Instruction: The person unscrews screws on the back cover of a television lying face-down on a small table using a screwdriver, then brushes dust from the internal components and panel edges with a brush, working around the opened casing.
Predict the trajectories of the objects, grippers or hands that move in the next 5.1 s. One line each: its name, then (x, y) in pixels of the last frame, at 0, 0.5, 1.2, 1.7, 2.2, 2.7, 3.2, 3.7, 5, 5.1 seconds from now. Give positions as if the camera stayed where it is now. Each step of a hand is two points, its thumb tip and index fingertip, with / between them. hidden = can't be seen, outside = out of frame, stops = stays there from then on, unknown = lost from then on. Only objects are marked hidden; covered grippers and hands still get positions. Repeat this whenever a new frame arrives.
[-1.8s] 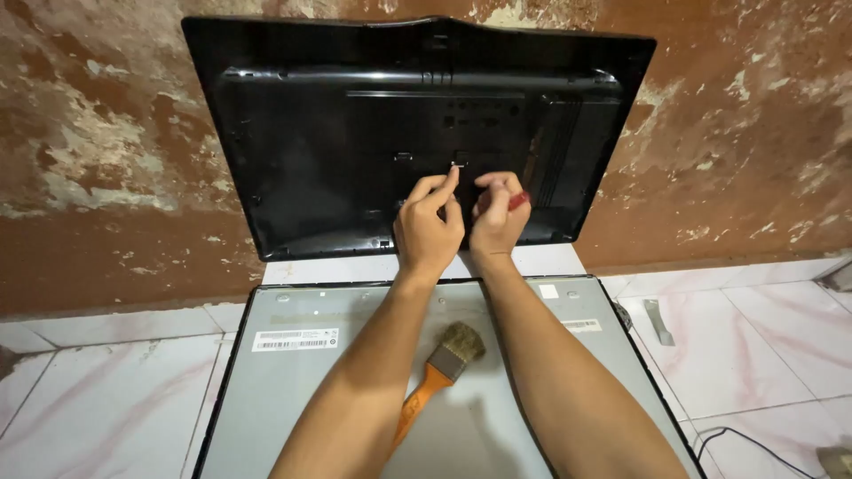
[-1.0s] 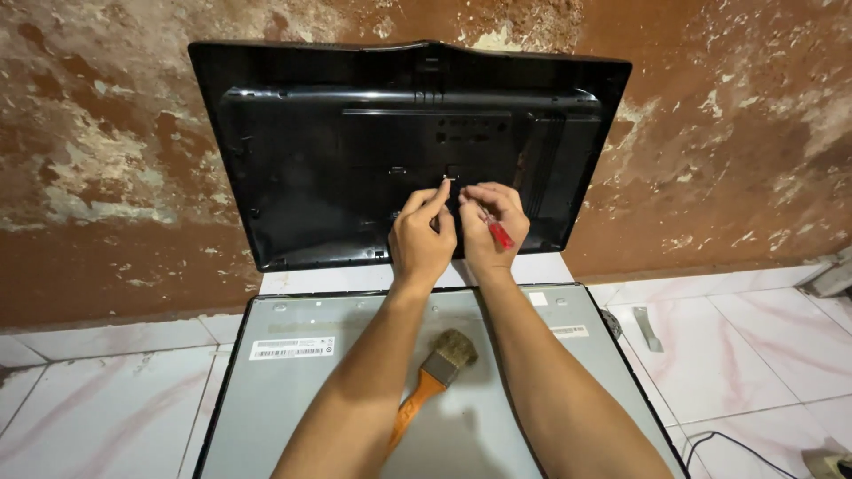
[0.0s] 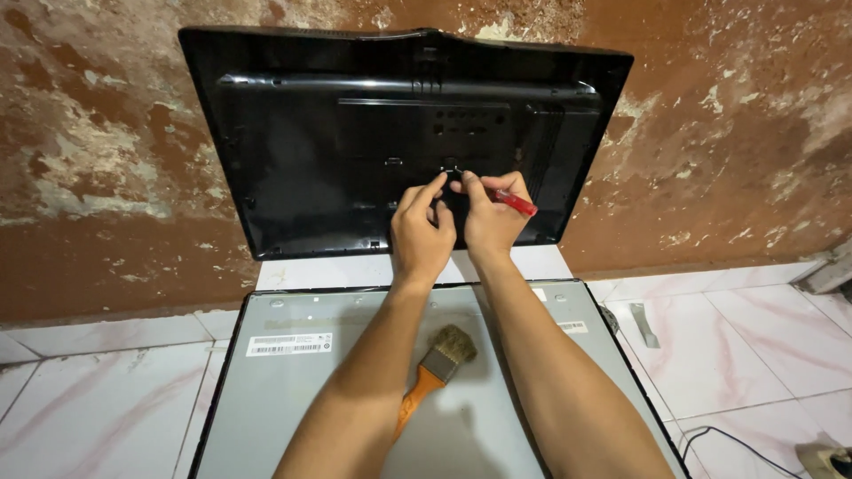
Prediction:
red-handled screwdriver: (498, 194) (500, 193) (491, 203) (489, 203) (485, 193) (479, 200) (477, 201) (461, 198) (490, 192) (488, 207)
left hand: (440, 207)/(447, 176) (446, 209)/(444, 172) (440, 190)/(437, 168) (445, 186)/(437, 168) (409, 176)/(413, 89) (402, 178)/(410, 98) (399, 175)/(411, 95) (379, 177)/(408, 98) stops
right hand: (465, 173)/(478, 182) (471, 173)/(488, 178) (471, 172)/(484, 183) (472, 170)/(478, 183) (473, 180)/(465, 173) (467, 182)/(462, 175) (463, 186)/(455, 179) (441, 185)/(444, 191) (458, 180)/(473, 186) (467, 187)/(470, 184)

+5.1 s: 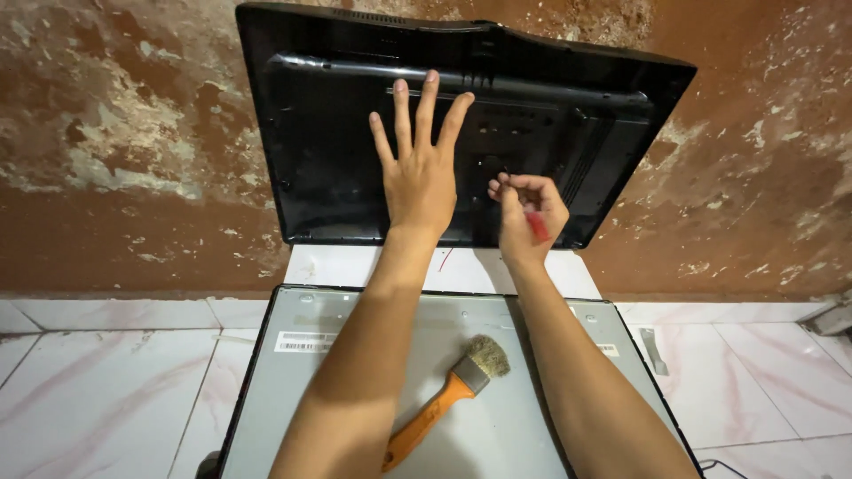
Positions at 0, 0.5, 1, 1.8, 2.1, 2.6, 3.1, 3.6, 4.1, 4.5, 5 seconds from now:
red-handled screwdriver: (527, 209) (534, 195) (529, 194) (520, 199) (521, 210) (544, 181) (518, 188) (513, 193) (509, 196) stops
left hand: (419, 170)/(464, 93) (418, 172)/(465, 93) (425, 167)/(464, 95) (420, 170)/(463, 95) (454, 177)/(464, 95) (450, 178)/(466, 92) (448, 177)/(464, 92) (443, 185)/(467, 94) (422, 174)/(468, 97) stops
right hand: (508, 186)/(512, 183) (504, 178)/(519, 184) (501, 173)/(519, 196) (494, 178)/(509, 208) (496, 190)/(498, 195) (531, 199)/(507, 164) (514, 178)/(504, 174) (511, 187)/(493, 182) (512, 193)/(492, 191) (512, 189)/(490, 185) (510, 186)/(492, 181)

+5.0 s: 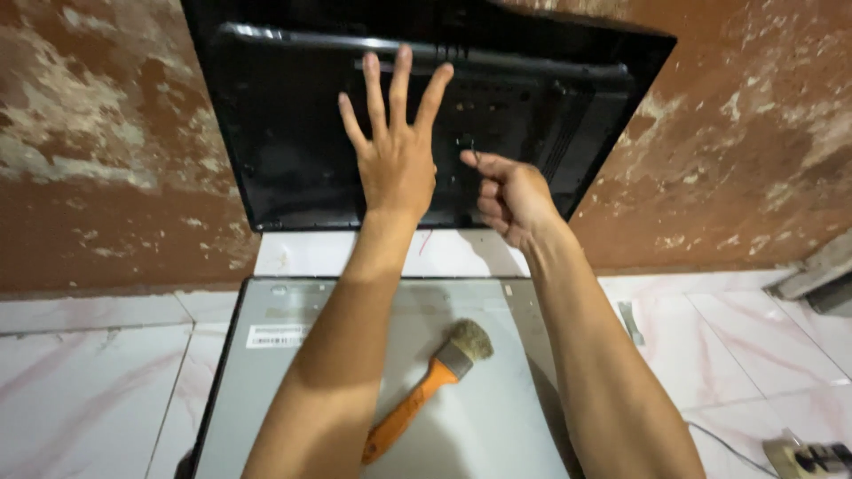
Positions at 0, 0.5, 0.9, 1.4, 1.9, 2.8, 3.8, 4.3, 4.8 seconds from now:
left hand: (399, 152)/(446, 67) (416, 161)/(444, 67) (401, 159)/(445, 68) (407, 156)/(445, 69) (392, 154)/(445, 69) (399, 151)/(443, 66) (429, 163)/(443, 66) stops
right hand: (488, 162)/(470, 156) (489, 166)/(467, 161) (490, 164)/(468, 159) (488, 166)/(469, 162) (486, 174)/(465, 181) (471, 164)/(451, 159) (490, 164)/(470, 172) stops

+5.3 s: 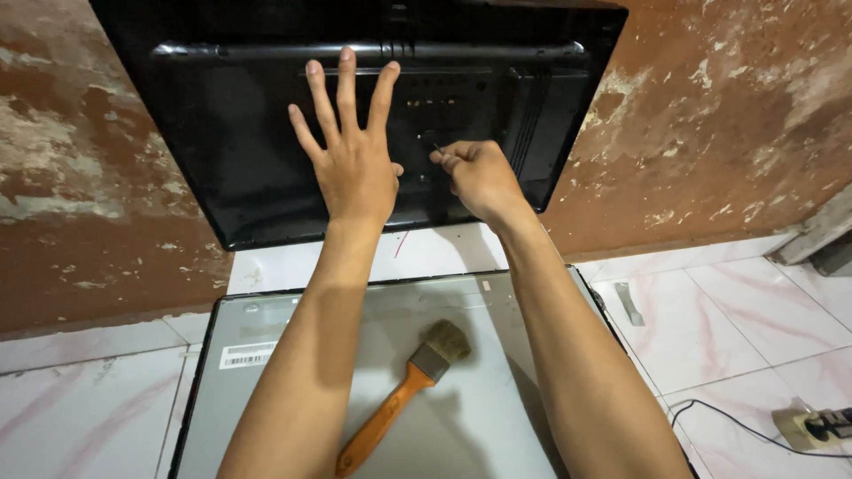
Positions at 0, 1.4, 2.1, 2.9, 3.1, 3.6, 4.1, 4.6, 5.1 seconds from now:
red-handled screwdriver: (455, 168) (455, 165) (470, 162) (432, 176) (429, 178) (433, 176) (443, 164) (473, 180) (460, 183)
left hand: (395, 165)/(390, 64) (394, 160)/(391, 60) (396, 164)/(389, 60) (392, 159)/(390, 62) (387, 160)/(389, 65) (381, 159)/(391, 65) (395, 163)/(390, 64) (394, 161)/(391, 48) (316, 201)/(229, 148)
right hand: (449, 162)/(436, 163) (453, 156)/(434, 157) (468, 153)/(445, 161) (433, 160)/(418, 161) (424, 160)/(415, 157) (430, 157)/(418, 158) (442, 147)/(430, 162) (458, 169)/(458, 196) (450, 174)/(457, 196)

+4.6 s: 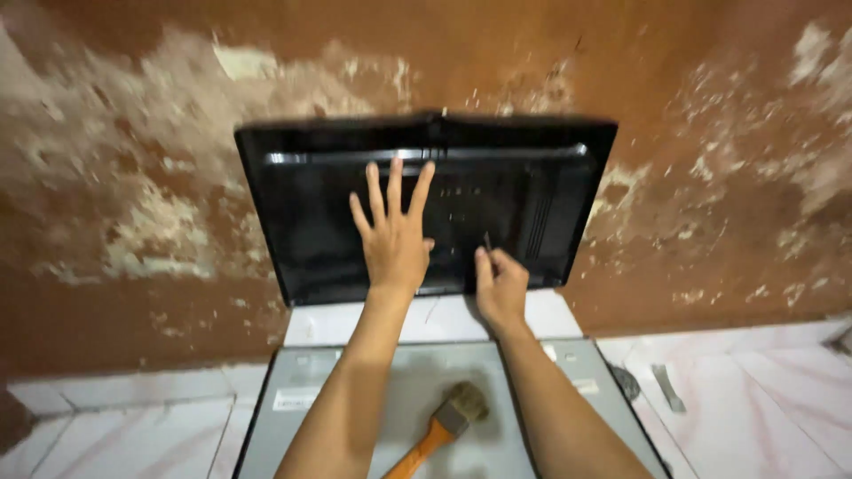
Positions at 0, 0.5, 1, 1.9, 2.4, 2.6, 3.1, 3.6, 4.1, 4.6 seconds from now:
red-handled screwdriver: (494, 262) (481, 264) (484, 300) (479, 308) (475, 305) (469, 296) (452, 299) (457, 302) (463, 299) (456, 285)
black plastic TV back cover: (426, 210) (426, 210) (412, 235) (450, 280) (433, 276) stops
left hand: (428, 245)/(429, 166) (364, 275)/(307, 234) (291, 283)/(291, 281) (277, 290)/(294, 285) (334, 264)/(283, 258) (418, 283)/(411, 247) (422, 289)/(406, 261) unknown
right hand: (481, 253)/(481, 275) (473, 256)/(479, 275) (481, 302)/(479, 287) (477, 310)/(470, 292) (478, 309)/(466, 295) (470, 302)/(460, 285) (453, 301)/(451, 282) (459, 303)/(453, 291) (462, 299)/(458, 293) (460, 288)/(453, 273)

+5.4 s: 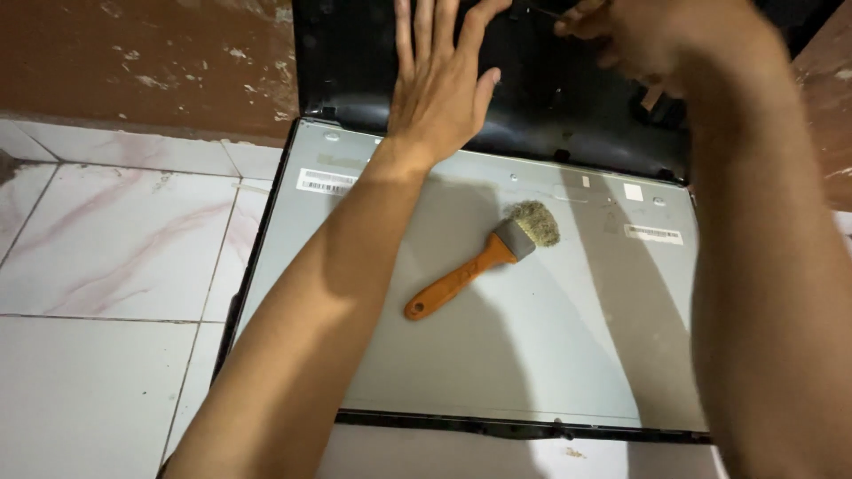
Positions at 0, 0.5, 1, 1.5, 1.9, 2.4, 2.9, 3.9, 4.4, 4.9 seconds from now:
red-handled screwdriver: (579, 23) (588, 55) (534, 64) (530, 68) (539, 67) (558, 66) (542, 82) (535, 81) (537, 83) (532, 73)
small silver metal clip: (523, 11) (523, 11) (523, 11) (523, 11) (521, 25) (522, 21) (520, 47) (516, 66) (515, 58) (515, 42)
left hand: (489, 69)/(498, 1) (490, 68)/(499, 7) (498, 76)/(512, 16) (496, 76)/(514, 20) (496, 80)/(508, 24) (501, 78)/(508, 14) (501, 81)/(506, 58) (503, 77)/(501, 65) (504, 77)/(507, 52) (496, 59)/(503, 37)
right hand: (586, 33)/(569, 29) (593, 70)/(575, 64) (523, 67)/(538, 21) (518, 69)/(527, 25) (536, 75)/(546, 41) (559, 72)/(556, 42) (543, 83)/(534, 60) (518, 82)/(525, 68) (520, 66)/(522, 70) (522, 81)/(519, 56)

